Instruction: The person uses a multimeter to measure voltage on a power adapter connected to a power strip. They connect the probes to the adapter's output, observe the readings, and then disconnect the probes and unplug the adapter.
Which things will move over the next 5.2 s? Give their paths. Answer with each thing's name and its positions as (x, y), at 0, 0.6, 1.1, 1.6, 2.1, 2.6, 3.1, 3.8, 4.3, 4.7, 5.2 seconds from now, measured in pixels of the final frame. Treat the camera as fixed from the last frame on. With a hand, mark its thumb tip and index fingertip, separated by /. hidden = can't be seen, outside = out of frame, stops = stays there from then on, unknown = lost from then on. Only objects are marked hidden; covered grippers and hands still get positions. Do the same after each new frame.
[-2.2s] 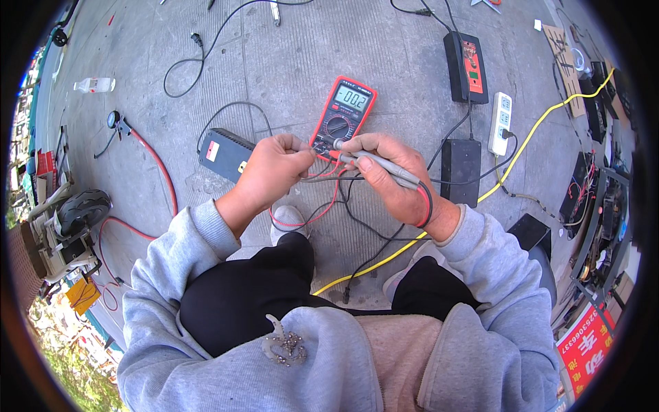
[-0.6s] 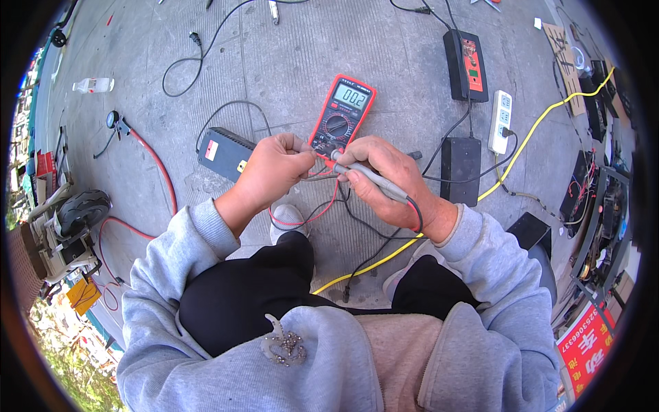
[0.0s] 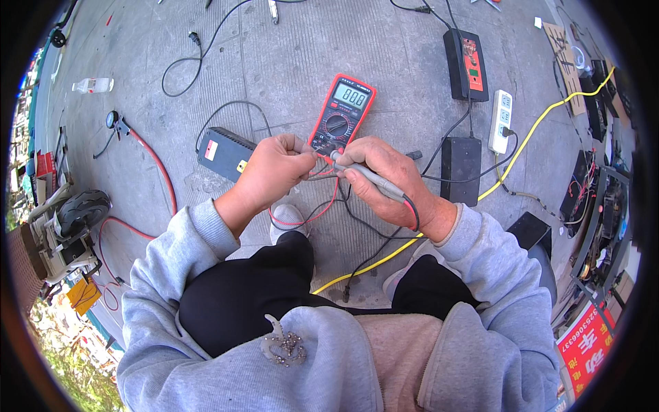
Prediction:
pair of gray multimeter probes: (371, 178) (371, 179) (372, 180) (373, 179) (375, 178) (356, 185) (382, 168) (371, 176) stops

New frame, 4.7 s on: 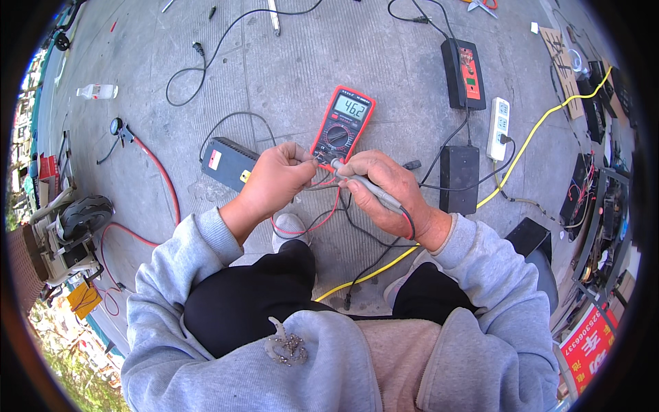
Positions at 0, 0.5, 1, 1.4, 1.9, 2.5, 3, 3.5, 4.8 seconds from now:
pair of gray multimeter probes: (369, 187) (369, 188) (369, 188) (369, 189) (369, 189) (371, 189) (364, 192) (363, 193) (388, 158)
right hand: (354, 185)/(345, 170) (352, 186)/(344, 172) (353, 186)/(345, 172) (354, 185)/(345, 172) (354, 186)/(345, 173) (354, 190)/(349, 173) (349, 193)/(343, 173) (348, 194)/(342, 175) (372, 156)/(362, 149)

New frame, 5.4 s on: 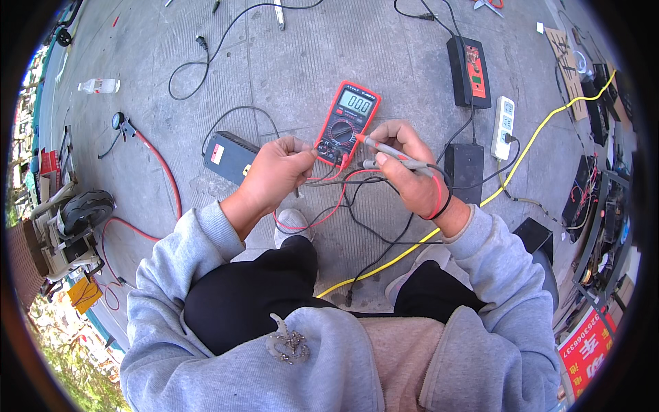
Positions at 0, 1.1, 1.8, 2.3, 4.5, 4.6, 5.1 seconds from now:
pair of gray multimeter probes: (396, 159) (420, 137) (379, 171) (379, 173) hidden (377, 177) (377, 177)
right hand: (379, 158)/(376, 139) (408, 130)/(411, 126) (360, 172)/(358, 161) (357, 175)/(357, 164) unknown

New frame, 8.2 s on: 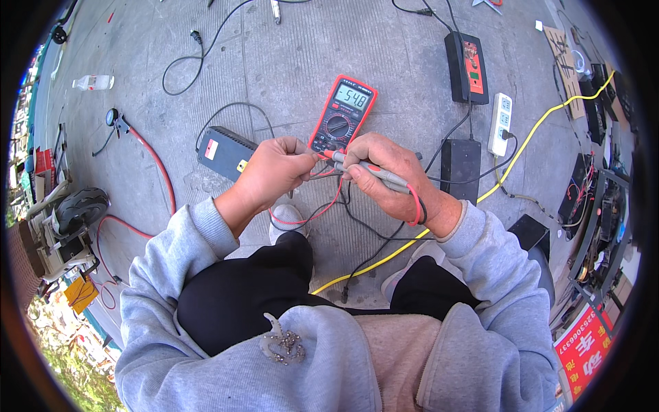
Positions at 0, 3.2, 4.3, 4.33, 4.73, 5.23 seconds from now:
pair of gray multimeter probes: hidden (374, 173) (333, 137) (334, 138) (502, 179) (529, 203)
black adapter output cable: (248, 103) (249, 103) (248, 89) (248, 87) (239, 76) (258, 69)
left hand: (319, 154)/(312, 162) (320, 154)/(312, 162) (286, 114)/(287, 117) (271, 99)/(272, 102) (286, 20)/(285, 24) (320, 36)/(313, 38)

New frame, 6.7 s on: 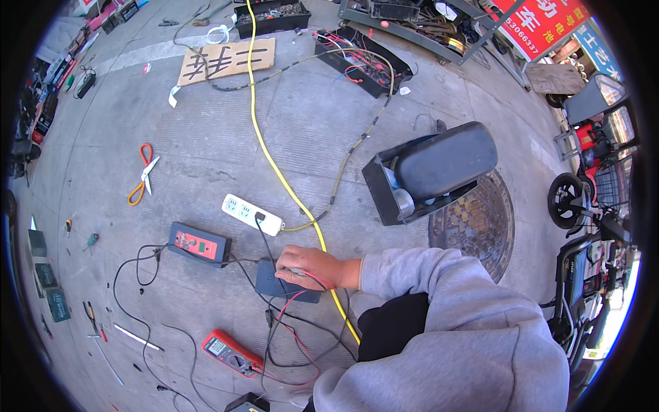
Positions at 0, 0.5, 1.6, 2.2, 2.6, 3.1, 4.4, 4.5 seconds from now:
pair of gray multimeter probes: (295, 271) (296, 261) (296, 261) (297, 259) (299, 261) (300, 262) (314, 250) (317, 247)
right hand: (280, 277)/(282, 271) (285, 266)/(292, 260) (288, 268)/(295, 263) (286, 264)/(295, 261) (288, 266)/(297, 262) (290, 266)/(298, 262) (299, 254)/(309, 249) (304, 252)/(315, 247)

